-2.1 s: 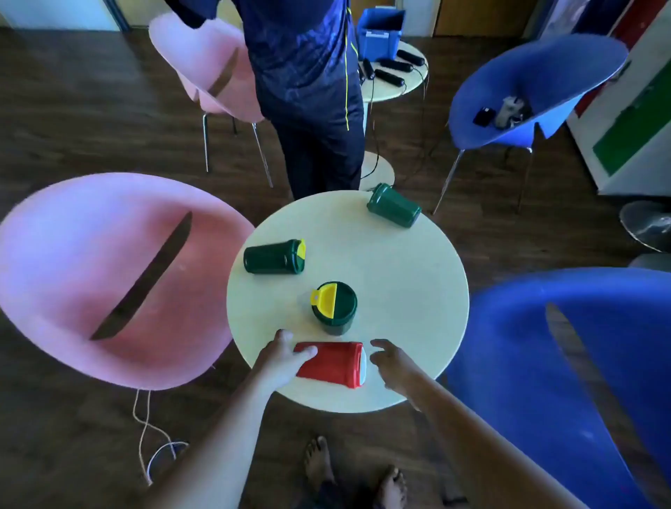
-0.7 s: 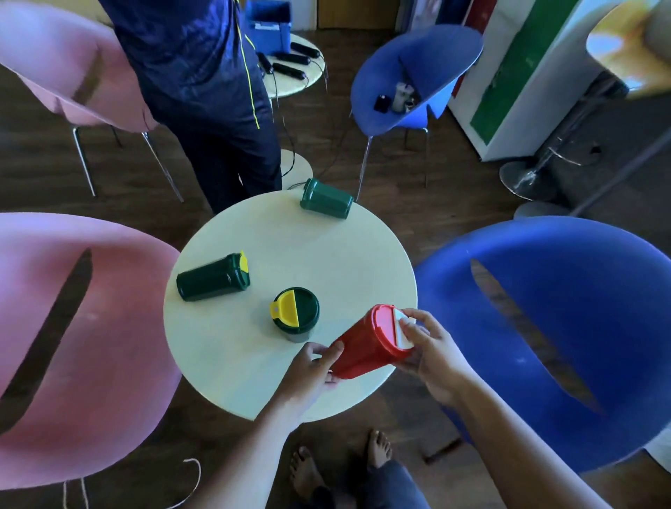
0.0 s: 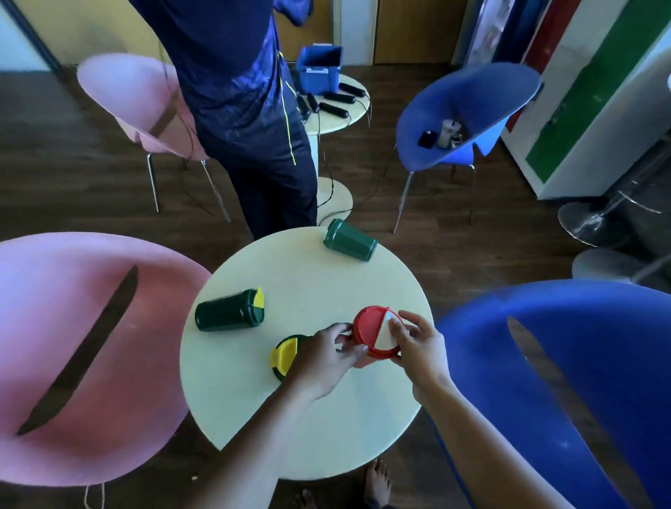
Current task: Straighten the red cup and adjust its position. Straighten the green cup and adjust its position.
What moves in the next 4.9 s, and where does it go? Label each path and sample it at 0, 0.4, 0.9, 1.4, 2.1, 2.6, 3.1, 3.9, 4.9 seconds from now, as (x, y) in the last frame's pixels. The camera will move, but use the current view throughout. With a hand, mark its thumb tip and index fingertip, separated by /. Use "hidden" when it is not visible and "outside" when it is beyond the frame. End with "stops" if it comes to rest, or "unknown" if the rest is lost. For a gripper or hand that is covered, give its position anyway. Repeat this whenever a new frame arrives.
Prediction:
red cup with white lid flap: (375, 335) (357, 321) (346, 322) (346, 324) (344, 323) (346, 323) (345, 316) stops
green cup with yellow lid flap: (287, 357) (287, 357) (287, 357) (299, 359) (300, 325) (303, 322) (298, 322) stops
green cup with yellow lid flap: (230, 311) (230, 311) (230, 311) (230, 311) (230, 311) (230, 311) (230, 311) (236, 308) (274, 264)
left hand: (367, 348)/(359, 330) (351, 321)/(348, 326) (335, 321)/(328, 331) (306, 387)/(296, 333) (311, 344)/(289, 303) (313, 339)/(288, 301) (296, 327)/(270, 289) (232, 319)/(233, 280) (273, 280)/(274, 250)
right hand: (393, 319)/(395, 313) (372, 310)/(374, 314) (356, 311)/(364, 313) (338, 368)/(329, 368) (360, 320)/(361, 305) (358, 326)/(361, 307) (349, 292)/(349, 280) (250, 277)/(258, 276) (288, 250)/(290, 256)

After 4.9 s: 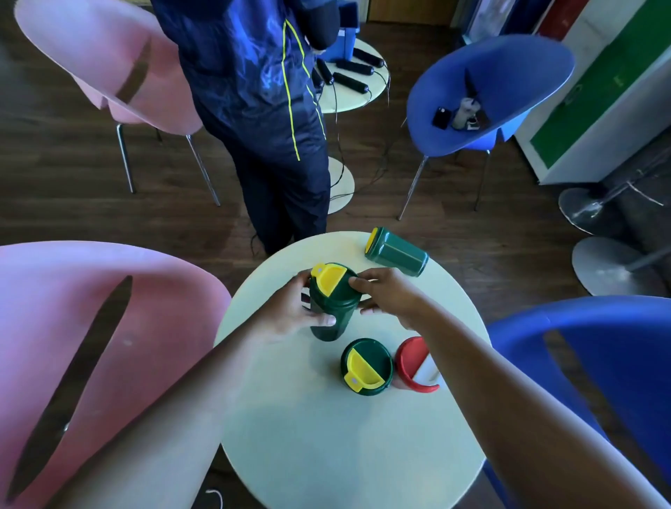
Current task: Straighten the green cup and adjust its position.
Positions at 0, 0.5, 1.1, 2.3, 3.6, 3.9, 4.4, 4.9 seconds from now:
green cup with yellow lid flap: (332, 299) (357, 308) (359, 313) (367, 326) (367, 326) (367, 326) (362, 314) (364, 315)
green cup with yellow lid flap: (396, 252) (396, 252) (396, 252) (415, 251) (415, 310) stops
left hand: (336, 323)/(328, 280) (351, 307)/(352, 297) (349, 311)/(345, 294) (398, 236)/(398, 245) (418, 311)/(398, 288) (416, 311)/(396, 287) (373, 303)/(353, 274) (370, 312)/(358, 288)
right hand: (349, 282)/(349, 288) (368, 299)/(369, 297) (370, 307)/(374, 304) (440, 261)/(434, 253) (426, 317)/(420, 323) (425, 317)/(421, 324) (428, 306)/(428, 294) (424, 312)/(425, 298)

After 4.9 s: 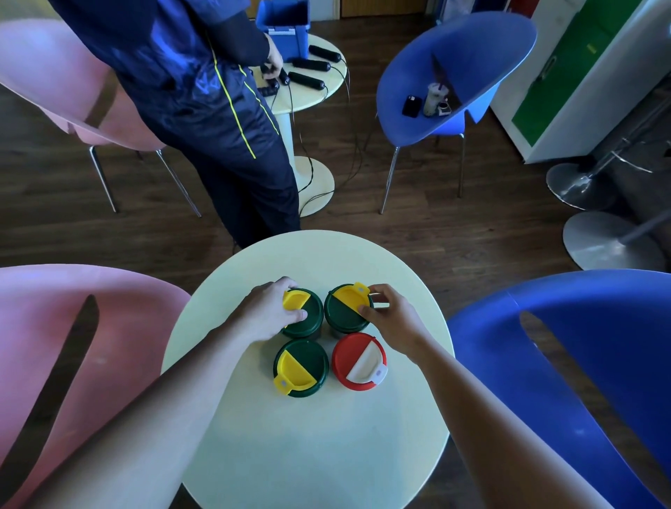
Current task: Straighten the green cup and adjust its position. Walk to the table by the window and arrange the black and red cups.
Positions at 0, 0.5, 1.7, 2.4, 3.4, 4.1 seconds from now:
green cup with yellow lid flap: (300, 314) (300, 313) (298, 359) hidden hidden hidden
green cup with yellow lid flap: (348, 309) (348, 310) (349, 350) hidden hidden hidden
left hand: (305, 311)/(295, 288) (308, 305)/(294, 278) (441, 270)/(453, 249) outside unknown
right hand: (361, 306)/(365, 291) (362, 304)/(367, 291) (558, 341)/(545, 323) unknown

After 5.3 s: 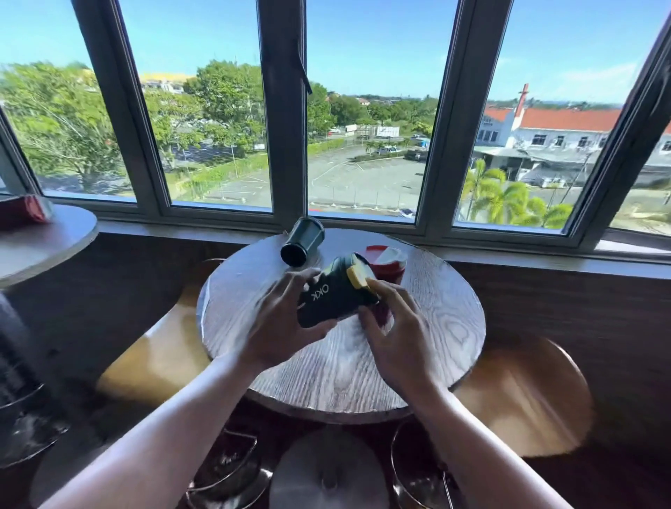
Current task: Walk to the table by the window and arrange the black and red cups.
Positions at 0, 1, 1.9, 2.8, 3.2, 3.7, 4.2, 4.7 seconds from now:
dark green cup with yellow lid flap: (335, 291) (308, 277) (306, 283) stops
red cup with white lid flap: (386, 271) (386, 271) (386, 271) (358, 275) stops
left hand: (333, 323)/(318, 275) (306, 295)/(296, 262) (366, 278)/(357, 249) (351, 276)/(342, 256) (350, 275)/(339, 253) (346, 232)/(340, 226) (307, 205)/(298, 205) (320, 234)/(297, 219)
right hand: (360, 311)/(366, 281) (309, 269)/(312, 248) (403, 268)/(416, 253) (359, 291)/(375, 266) (359, 289)/(374, 265) (385, 265)/(383, 248) (365, 218)/(360, 220) (336, 239)/(329, 243)

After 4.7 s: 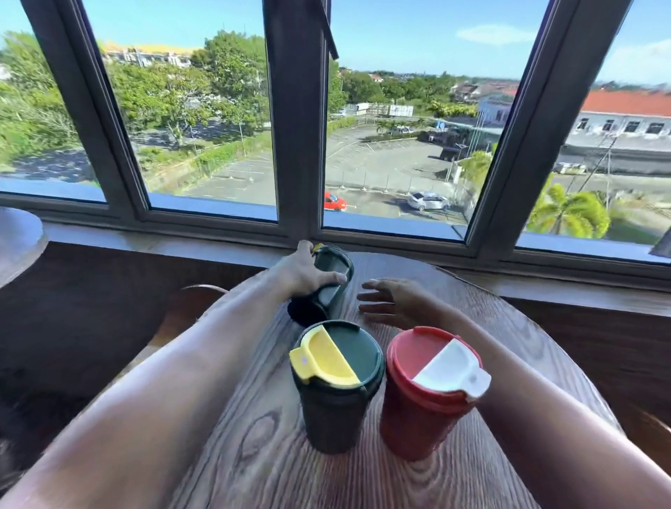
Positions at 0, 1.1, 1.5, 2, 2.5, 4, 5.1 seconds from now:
red cup with white lid flap: (430, 391) (430, 391) (430, 391) (430, 391) (430, 391) (428, 395) (413, 374)
dark green cup with yellow lid flap: (322, 285) (372, 290) (378, 297) (378, 306) stops
left hand: (347, 278)/(311, 249) (363, 272)/(363, 259) (358, 285)/(360, 272) (355, 295)/(370, 284) (357, 285)/(353, 263) (358, 396)/(341, 306) (200, 296)/(183, 269)
right hand: (369, 284)/(359, 290) (398, 285)/(392, 277) (413, 297)/(410, 294) (411, 311)/(411, 310) (449, 287)/(432, 302) (463, 408)/(462, 364) (233, 309)/(250, 280)

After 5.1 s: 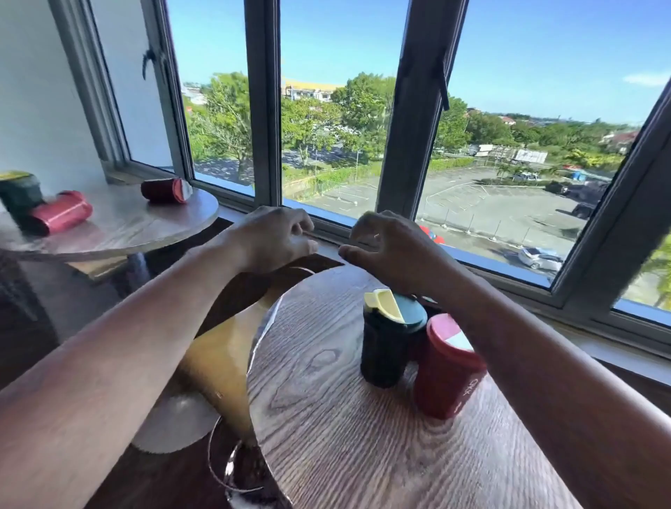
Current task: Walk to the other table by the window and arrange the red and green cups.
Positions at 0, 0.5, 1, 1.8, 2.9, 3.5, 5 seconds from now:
red cup with white lid flap: (60, 213) (60, 213) (60, 213) (51, 205) (82, 199) (102, 195) (77, 180)
left hand: (319, 245)/(312, 231) (150, 260)/(147, 247) (49, 253)/(44, 246) (35, 212)/(18, 197) (58, 199)/(59, 192) (90, 197)/(87, 186) outside
right hand: (338, 250)/(349, 241) (198, 258)/(214, 248) (104, 239)/(121, 235) (68, 203)/(84, 203) (77, 207)/(99, 201) (107, 199)/(114, 190) (11, 175)/(24, 170)

